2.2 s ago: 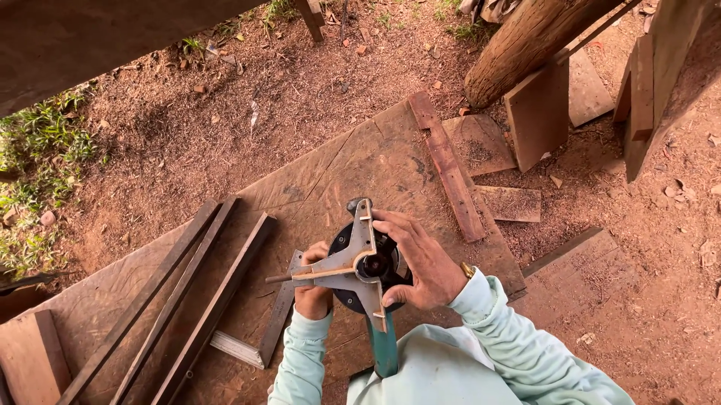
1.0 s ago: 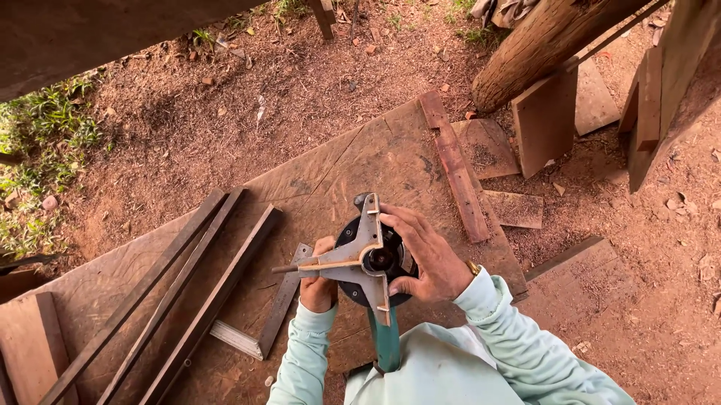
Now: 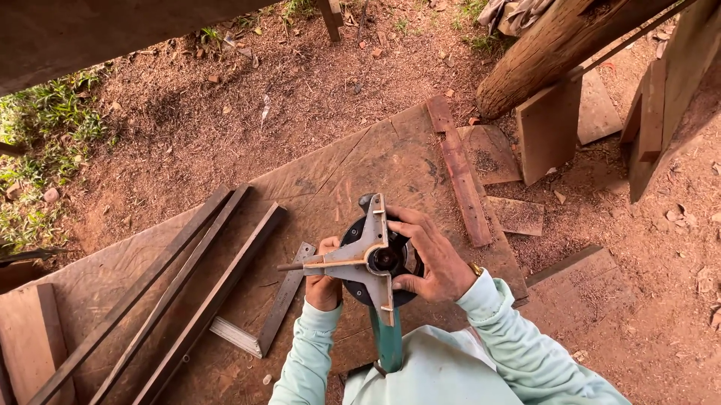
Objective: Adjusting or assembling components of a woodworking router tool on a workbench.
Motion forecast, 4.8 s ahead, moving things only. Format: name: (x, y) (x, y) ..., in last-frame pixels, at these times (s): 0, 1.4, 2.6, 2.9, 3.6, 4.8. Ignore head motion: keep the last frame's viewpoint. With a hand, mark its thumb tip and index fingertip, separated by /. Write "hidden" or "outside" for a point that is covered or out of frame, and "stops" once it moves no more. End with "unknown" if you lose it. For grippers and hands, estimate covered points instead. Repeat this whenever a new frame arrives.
teal router with metal edge guide: (379, 269) (379, 269) (383, 272) (382, 272) (370, 280) (360, 293)
left hand: (337, 270)/(341, 257) (302, 277)/(302, 250) (290, 283)/(291, 256) (291, 282)/(291, 257) (276, 294)/(269, 278) (392, 344)/(339, 310)
right hand: (391, 288)/(391, 222) (388, 295)/(387, 228) (384, 293)/(383, 237) (385, 294)/(385, 241) (377, 289)/(379, 248) (371, 292)/(367, 282)

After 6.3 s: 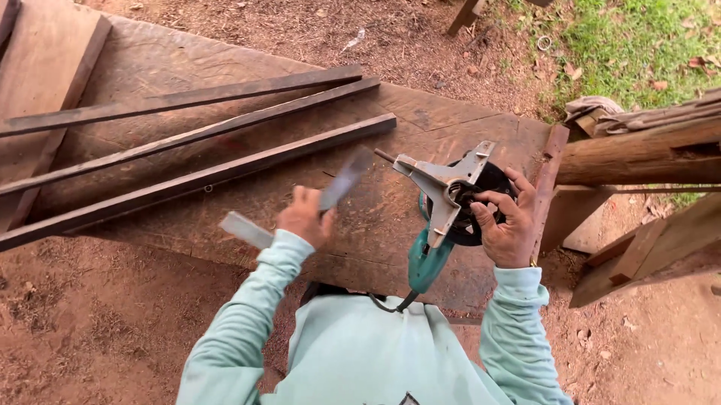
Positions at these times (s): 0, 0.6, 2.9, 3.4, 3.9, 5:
teal router with metal edge guide: (454, 208) (463, 201) hidden hidden hidden (491, 195)
metal try square: (329, 198) (280, 165) (296, 200) (298, 200) (296, 198) (344, 204)
long dark wooden strip: (191, 182) (157, 196) (296, 168) stops
left hand: (330, 212)/(316, 198) (276, 184)/(264, 159) (306, 219)/(300, 230) (306, 220)/(302, 230) (306, 216)/(300, 226) (349, 213)/(342, 216)

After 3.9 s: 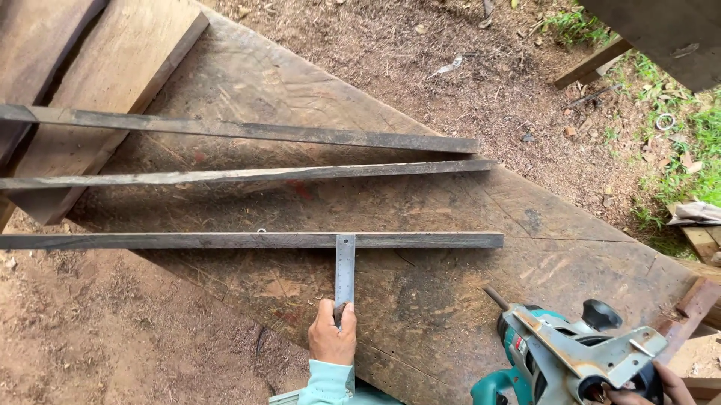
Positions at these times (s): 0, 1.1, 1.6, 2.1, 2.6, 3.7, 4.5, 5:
metal try square: (345, 289) (400, 331) (493, 383) (491, 379) (494, 378) outside outside outside
left hand: (348, 305)/(339, 315) (405, 347)/(394, 342) (490, 404)/(481, 394) (489, 401)/(480, 391) (494, 404)/(484, 394) outside/(626, 403) (527, 354)/(576, 339) (532, 360)/(580, 341)

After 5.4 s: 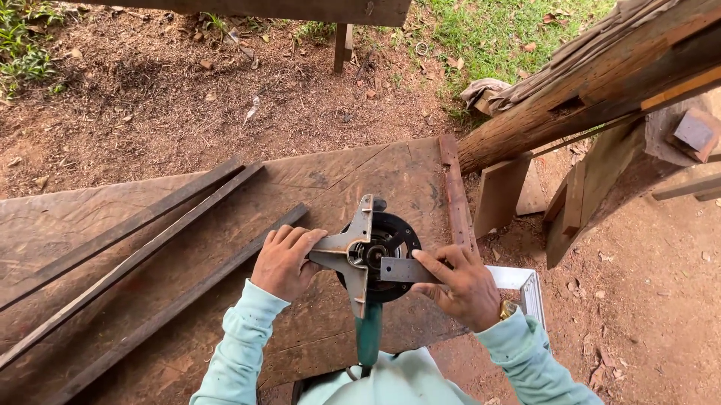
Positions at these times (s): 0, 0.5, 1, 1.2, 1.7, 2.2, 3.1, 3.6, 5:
metal try square: (496, 277) (491, 278) (487, 281) (487, 281) (486, 280) (486, 277) (483, 276) (483, 275) (453, 272)
left hand: (319, 267)/(323, 232) (319, 266)/(327, 232) (323, 268)/(326, 232) (322, 269)/(326, 232) (325, 269)/(328, 231) (323, 270)/(327, 232) (339, 280)/(330, 230) stops
right hand: (414, 293)/(417, 253) (411, 293)/(411, 253) (407, 295)/(407, 256) (407, 295)/(408, 255) (407, 295)/(409, 254) (406, 295)/(405, 253) (404, 296)/(403, 253) (404, 295)/(403, 254) (430, 289)/(444, 256)

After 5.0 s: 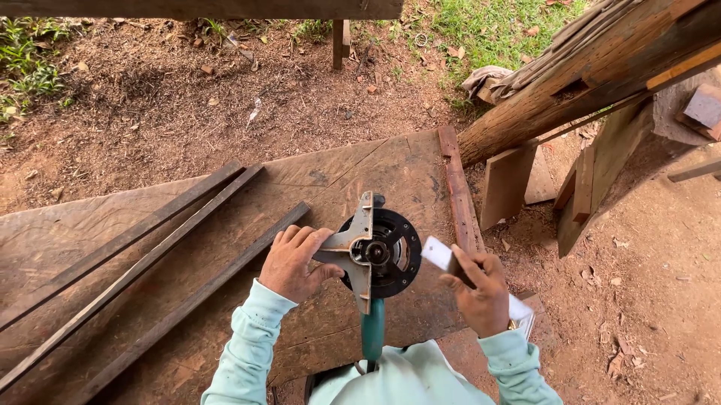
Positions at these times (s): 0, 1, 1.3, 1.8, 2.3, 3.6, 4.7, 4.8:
teal router with metal edge guide: (373, 262) (374, 266) (370, 269) (370, 265) (394, 260) (395, 246) stops
metal try square: (456, 264) (426, 340) stops
left hand: (344, 276)/(330, 230) (346, 275)/(333, 235) (345, 274)/(334, 234) (339, 273)/(328, 263) (372, 259)/(351, 239) (379, 224)/(369, 210) stops
right hand: (435, 282)/(448, 248) (409, 261)/(431, 223) (360, 277)/(360, 231) (370, 272)/(368, 228) (394, 266)/(394, 222) (411, 220)/(405, 187) stops

